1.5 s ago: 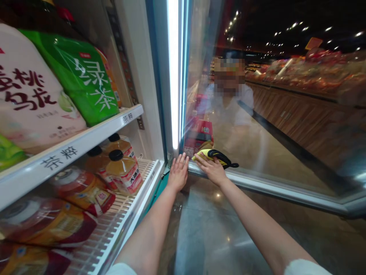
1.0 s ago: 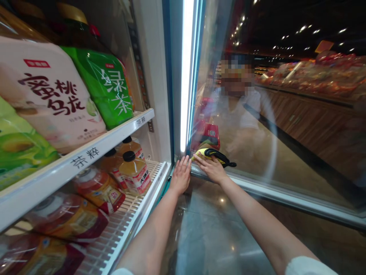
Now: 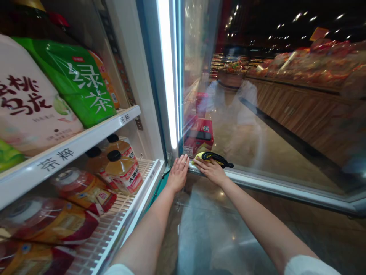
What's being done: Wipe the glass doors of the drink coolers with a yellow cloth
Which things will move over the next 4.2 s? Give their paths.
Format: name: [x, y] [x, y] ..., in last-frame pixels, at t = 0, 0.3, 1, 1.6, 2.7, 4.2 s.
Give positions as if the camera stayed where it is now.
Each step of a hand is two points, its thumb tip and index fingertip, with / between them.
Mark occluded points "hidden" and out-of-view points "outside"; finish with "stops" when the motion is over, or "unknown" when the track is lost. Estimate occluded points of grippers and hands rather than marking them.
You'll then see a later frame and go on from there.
yellow cloth with black trim: [211, 158] [241, 164] [218, 168] [235, 172] [344, 195] outside
glass cooler door with lotus decal: [269, 92] [269, 92] [269, 92] [269, 92] [269, 92] [307, 15]
left hand: [183, 172]/[189, 158] [194, 173]/[202, 160] [191, 175]/[199, 160] [207, 178]/[218, 166] [285, 197]/[301, 188] outside
right hand: [203, 169]/[192, 164] [233, 175]/[220, 170] [210, 178]/[202, 174] [228, 182]/[218, 177] [328, 202]/[316, 194] outside

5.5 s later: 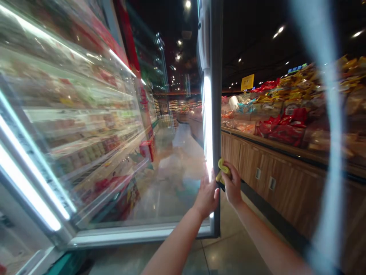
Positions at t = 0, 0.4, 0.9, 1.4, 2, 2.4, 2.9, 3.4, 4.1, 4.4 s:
yellow cloth with black trim: [222, 172] [229, 185] [249, 257] hidden hidden hidden hidden hidden hidden hidden
glass cooler door with lotus decal: [120, 99] [124, 109] [121, 112] [54, 67] outside hidden hidden hidden hidden hidden
left hand: [216, 189]/[213, 167] [222, 210]/[216, 183] outside/[223, 255] unknown
right hand: [223, 170]/[222, 163] [227, 184]/[227, 178] [248, 249]/[248, 234] unknown

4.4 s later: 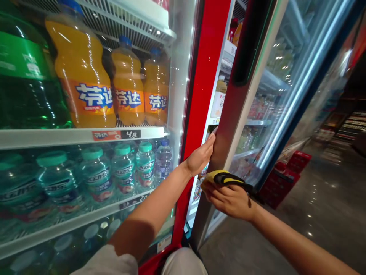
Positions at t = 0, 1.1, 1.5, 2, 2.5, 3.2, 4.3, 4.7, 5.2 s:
yellow cloth with black trim: [220, 180] [208, 232] [204, 247] [204, 244] [218, 191] [223, 142] [227, 134] [219, 179] [212, 200]
glass cooler door with lotus decal: [269, 92] [250, 140] [241, 158] [244, 165] [254, 115] [262, 79] [236, 160] stops
left hand: [218, 136]/[225, 132] [196, 208]/[201, 203] [191, 219]/[200, 214] [190, 225]/[200, 219] [203, 208]/[201, 192] [208, 169]/[212, 152] [207, 163]/[216, 147] [207, 178]/[221, 166] [209, 200]/[217, 190]

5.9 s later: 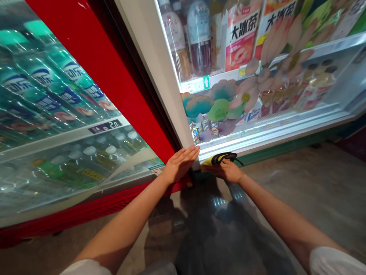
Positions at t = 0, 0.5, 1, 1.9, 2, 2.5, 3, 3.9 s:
yellow cloth with black trim: [217, 160] [225, 151] [234, 151] [258, 139] [265, 137] [271, 136] [270, 136] [322, 115]
left hand: [188, 161]/[200, 152] [191, 161]/[203, 153] [207, 162]/[223, 157] [219, 160]/[232, 154] [219, 160]/[231, 154] [237, 157]/[246, 151] [250, 152]/[260, 145] [278, 141]/[290, 133]
right hand: [212, 170]/[199, 171] [219, 165]/[208, 162] [230, 160]/[226, 146] [247, 144]/[268, 134] [254, 141]/[276, 131] [264, 143]/[283, 128] [263, 145]/[270, 129] [307, 125]/[323, 110]

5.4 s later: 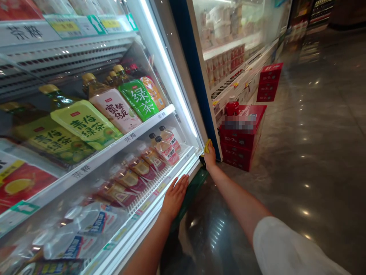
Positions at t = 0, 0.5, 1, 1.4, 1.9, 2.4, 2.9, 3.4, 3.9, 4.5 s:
yellow cloth with black trim: [208, 147] [205, 145] [200, 151] [194, 155] [180, 171] [171, 179] [165, 188] [145, 216] [127, 237] [98, 257]
left hand: [183, 193]/[190, 182] [181, 194]/[189, 182] [178, 195]/[185, 184] [172, 201]/[179, 189] [159, 213]/[167, 198] [138, 237]/[149, 216] [120, 265]/[128, 243] outside/[105, 274] outside outside
right hand: [205, 154]/[208, 140] [201, 155]/[204, 139] [197, 162]/[195, 145] [192, 168]/[189, 150] [183, 183]/[171, 170] [172, 195]/[159, 181] [167, 205]/[152, 191] [152, 229]/[125, 229] [133, 254]/[104, 256] outside

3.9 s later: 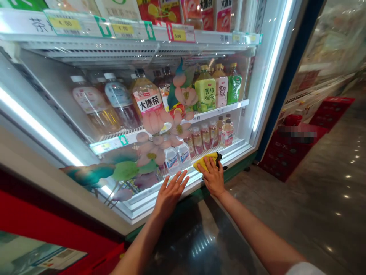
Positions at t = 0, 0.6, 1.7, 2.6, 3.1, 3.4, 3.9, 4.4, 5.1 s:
yellow cloth with black trim: [207, 161] [195, 161] [173, 180] [148, 190] [139, 209] [120, 210] [121, 217] [135, 207] [178, 171]
left hand: [177, 188]/[189, 177] [157, 199]/[171, 186] [136, 225]/[148, 211] [101, 246]/[117, 229] [90, 257]/[107, 236] [75, 266]/[92, 240] [62, 269]/[73, 242] [84, 251]/[89, 229] [139, 212]/[148, 195]
right hand: [205, 174]/[196, 163] [191, 175]/[177, 172] [169, 195]/[155, 197] [141, 210]/[125, 213] [131, 230]/[111, 241] [116, 232]/[93, 243] [114, 237]/[86, 248] [131, 224]/[110, 233] [173, 186]/[159, 187]

